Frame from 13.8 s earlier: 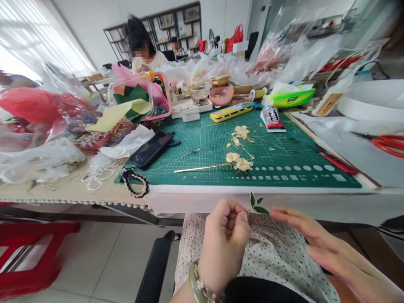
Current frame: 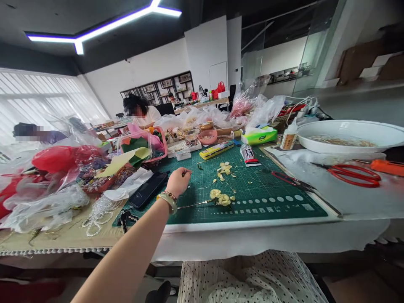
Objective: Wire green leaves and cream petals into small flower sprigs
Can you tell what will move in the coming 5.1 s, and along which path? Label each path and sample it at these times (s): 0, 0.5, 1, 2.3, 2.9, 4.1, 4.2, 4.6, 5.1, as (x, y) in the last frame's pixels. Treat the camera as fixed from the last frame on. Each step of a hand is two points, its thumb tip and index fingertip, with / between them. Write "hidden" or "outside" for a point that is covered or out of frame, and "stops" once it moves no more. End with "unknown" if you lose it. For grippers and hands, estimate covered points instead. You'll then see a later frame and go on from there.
cream petal on wire: hidden hidden hidden hidden hidden (214, 225) (219, 228) (222, 234) (227, 238)
thin green thread: hidden (282, 261) hidden (262, 212) (254, 229) (254, 229) (254, 229) hidden hidden
left hand: (193, 166)/(192, 168) (263, 261)/(264, 250) (207, 249)/(226, 266) (201, 219)/(208, 234) (213, 182)/(211, 186) (218, 224)/(220, 232) (224, 230)/(225, 235) (229, 237)/(230, 246) (230, 232)/(232, 254)

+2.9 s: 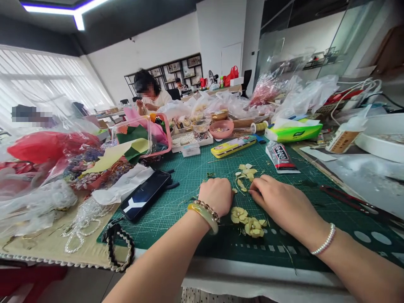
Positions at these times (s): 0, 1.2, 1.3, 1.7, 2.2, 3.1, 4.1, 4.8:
cream petal on wire: hidden (250, 290) (260, 299) outside outside outside hidden hidden
left hand: (231, 192)/(228, 196) (262, 299)/outside outside outside outside outside outside outside

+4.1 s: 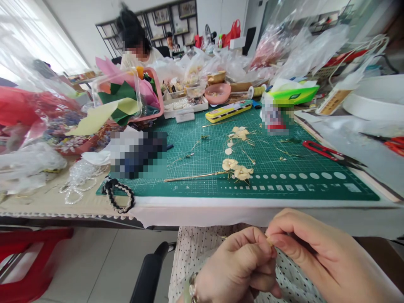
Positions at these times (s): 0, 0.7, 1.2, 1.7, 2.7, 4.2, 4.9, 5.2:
cream petal on wire: hidden hidden (274, 249) (264, 240) (290, 256) (258, 237) (267, 248) (271, 253)
cream petal on wire: hidden (273, 241) (276, 249) (271, 241) (294, 258) (269, 241) (286, 265) (287, 265)
left hand: (281, 244)/(266, 255) (285, 253)/(263, 257) (285, 254)/(266, 259) (282, 253)/(262, 256) (311, 256)/(283, 269) (275, 251)/(249, 251) (302, 279)/(268, 277) (308, 286)/(274, 283)
right hand: (269, 233)/(274, 250) (271, 233)/(263, 233) (275, 239)/(273, 247) (263, 234)/(282, 254) unknown

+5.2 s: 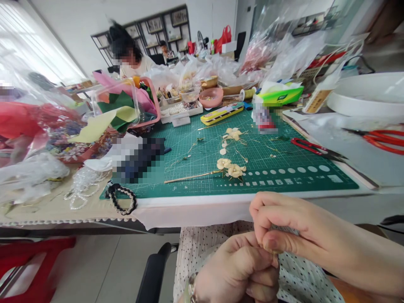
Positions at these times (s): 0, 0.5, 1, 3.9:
cream petal on wire: (259, 238) (265, 245) (257, 235) (258, 225)
cream petal on wire: (272, 247) (273, 248) (267, 235) (259, 234)
left hand: (288, 261)/(263, 264) (279, 252)/(259, 253) (274, 246)/(254, 249) (259, 233)/(254, 244)
right hand: (259, 236)/(272, 251) (263, 235)/(269, 246) (259, 226)/(275, 244) (280, 262)/(264, 261)

